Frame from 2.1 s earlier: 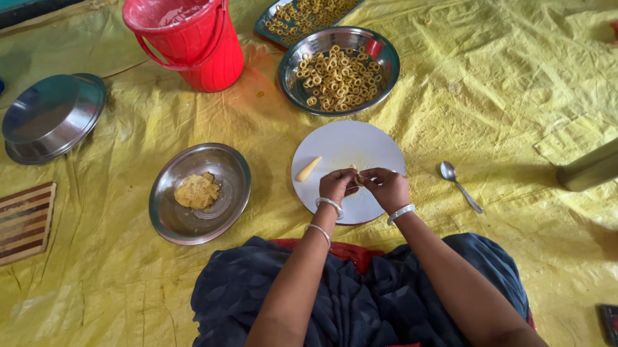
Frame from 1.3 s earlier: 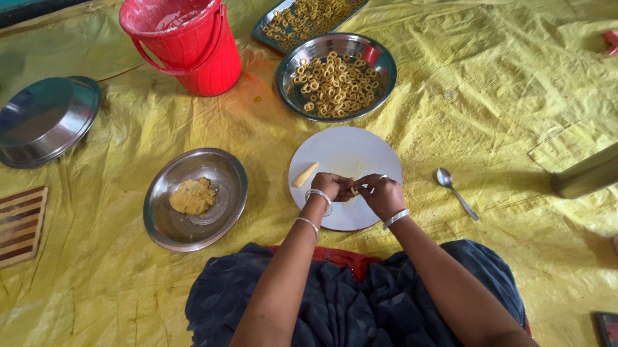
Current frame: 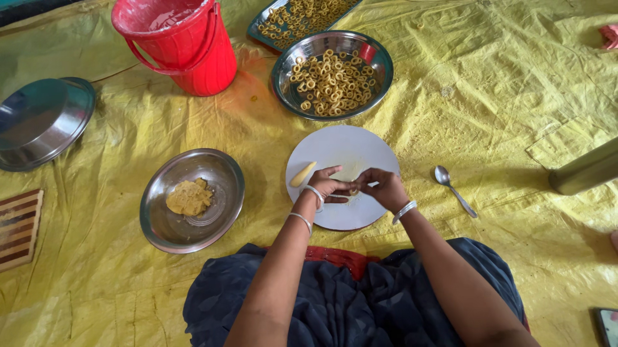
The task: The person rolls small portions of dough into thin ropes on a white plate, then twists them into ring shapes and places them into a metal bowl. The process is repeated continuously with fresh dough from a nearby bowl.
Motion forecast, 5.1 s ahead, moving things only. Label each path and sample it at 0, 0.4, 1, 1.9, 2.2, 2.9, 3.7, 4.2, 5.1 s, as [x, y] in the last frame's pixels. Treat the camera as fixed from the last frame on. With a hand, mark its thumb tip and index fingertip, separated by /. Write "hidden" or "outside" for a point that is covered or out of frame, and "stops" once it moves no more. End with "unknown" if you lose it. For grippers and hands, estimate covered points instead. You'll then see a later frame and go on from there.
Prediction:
short dough strand ring: hidden hidden [365, 187] [362, 190] [355, 179] [356, 180] [354, 190] [353, 202] hidden
left hand: [352, 186]/[341, 167] [350, 190]/[337, 168] [347, 185]/[344, 176] [351, 176]/[351, 181] [350, 186]/[349, 184] [350, 176]/[351, 177] [350, 184]/[350, 176] [351, 197]/[347, 183] [348, 133]/[338, 113]
right hand: [356, 185]/[357, 181] [357, 190]/[352, 184] [369, 176]/[365, 174] [366, 180]/[363, 173] [363, 179]/[366, 170] [357, 182]/[362, 175] [358, 187]/[358, 175] [367, 183]/[362, 183] [378, 173]/[373, 179]

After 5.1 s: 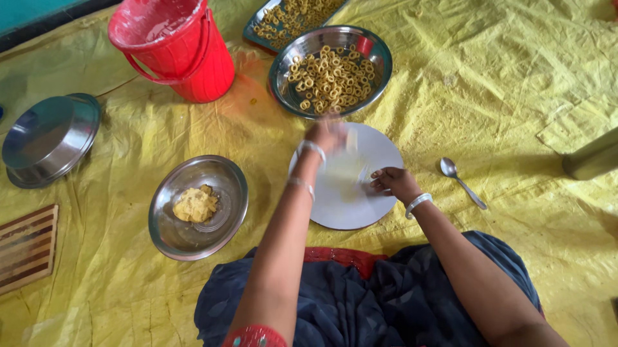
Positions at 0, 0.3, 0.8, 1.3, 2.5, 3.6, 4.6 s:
tapered piece of dough: [304, 176] [304, 176] [321, 173] [334, 183] [328, 193] [345, 196] [327, 166]
left hand: [345, 134]/[334, 114] [320, 108]/[312, 95] [314, 181]/[317, 169] [321, 190]/[329, 170] [325, 213]/[306, 170] [314, 219]/[288, 174] [315, 215]/[287, 174]
right hand: [379, 173]/[374, 179] [379, 174]/[374, 178] [367, 180]/[362, 168] [361, 190]/[364, 183] [336, 185]/[337, 178] [347, 206]/[342, 193] [325, 163]/[333, 133]

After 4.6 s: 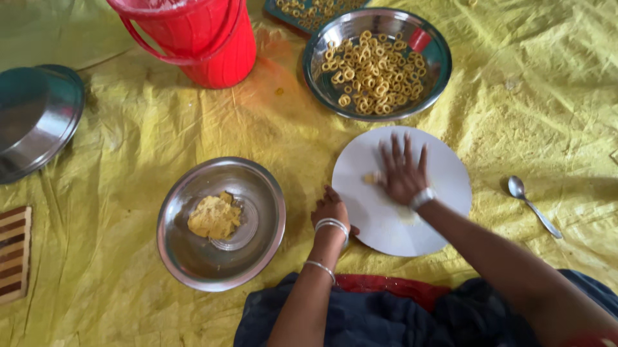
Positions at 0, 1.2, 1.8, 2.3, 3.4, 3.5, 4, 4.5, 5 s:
tapered piece of dough: [373, 178] [363, 188] stops
long thin dough rope: hidden [422, 219] [412, 191] [405, 172] [417, 217] [408, 191] [407, 218] [412, 184] [419, 178]
left hand: [358, 235]/[323, 185] [367, 198]/[354, 172] [381, 214]/[362, 176] [379, 211]/[362, 175] [374, 211]/[365, 173] [374, 206]/[367, 172] [370, 200]/[359, 164] [372, 201]/[355, 164] [374, 201]/[353, 164]
right hand: [371, 175]/[382, 142] [389, 260]/[394, 214] [385, 211]/[384, 173] [392, 157]/[410, 125] [381, 247]/[388, 204] [390, 201]/[401, 164] [380, 255]/[388, 212] [392, 197]/[413, 156] [406, 175]/[425, 140]

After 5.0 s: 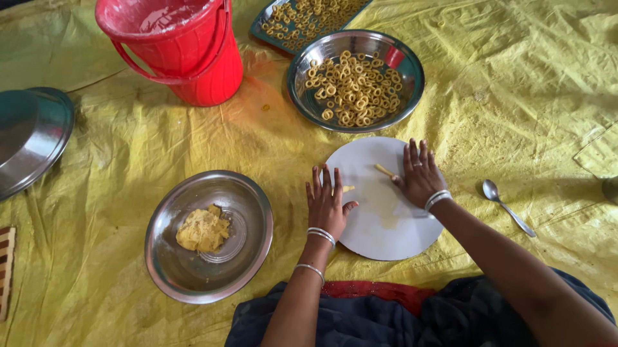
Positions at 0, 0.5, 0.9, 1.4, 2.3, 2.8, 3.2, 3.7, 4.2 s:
long thin dough rope: [400, 179] [391, 222] hidden hidden hidden hidden hidden hidden hidden
left hand: [358, 203]/[336, 168] [356, 197]/[331, 166] [355, 192]/[325, 166] [352, 192]/[323, 165] [354, 194]/[327, 166] [357, 197]/[333, 167] [356, 197]/[331, 167] [355, 196]/[330, 167] [354, 201]/[333, 166]
right hand: [388, 177]/[404, 143] [353, 251]/[356, 208] [362, 223]/[363, 184] [370, 215]/[369, 174] [370, 189]/[379, 151] [351, 197]/[357, 163] [393, 160]/[410, 136] [380, 170]/[399, 142] [375, 180]/[393, 150]

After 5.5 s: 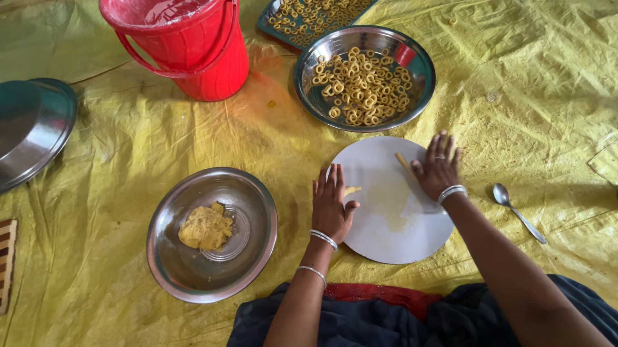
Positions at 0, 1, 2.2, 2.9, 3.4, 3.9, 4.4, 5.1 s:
long thin dough rope: [415, 174] hidden hidden [399, 175] [397, 173] [395, 181] [403, 183] [381, 178]
left hand: [362, 201]/[338, 165] [363, 202]/[339, 165] [363, 203]/[337, 165] [367, 201]/[339, 167] [365, 200]/[338, 167] [365, 201]/[338, 167] [364, 202]/[338, 167] [350, 194]/[326, 161]
right hand: [405, 165]/[426, 137] [376, 192]/[393, 156] [369, 198]/[382, 158] [373, 190]/[390, 151] [367, 185]/[384, 147] [391, 165]/[403, 138] [390, 182]/[408, 148] [357, 167]/[358, 158]

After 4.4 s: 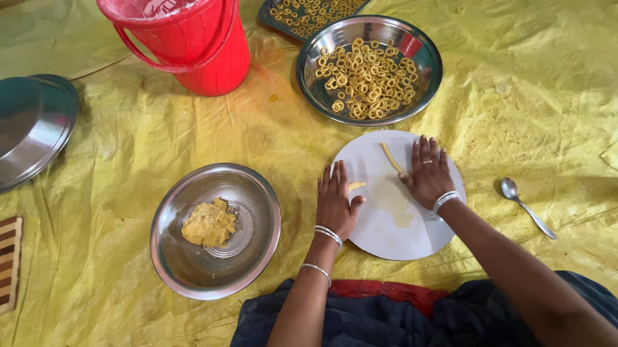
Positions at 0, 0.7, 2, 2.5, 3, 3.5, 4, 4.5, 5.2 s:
long thin dough rope: [406, 177] [383, 172] [402, 164] [393, 179] [401, 166] [380, 183] [388, 172] [381, 176] [388, 170]
left hand: [367, 196]/[341, 161] [354, 188]/[329, 155] [360, 188]/[333, 158] stops
right hand: [393, 177]/[411, 142] [359, 162]/[361, 152] [394, 160]/[419, 125] [384, 177]/[398, 141] [397, 156]/[424, 122] [378, 217]/[376, 174] [374, 205]/[385, 163] [369, 207]/[373, 165] [381, 191]/[389, 157]

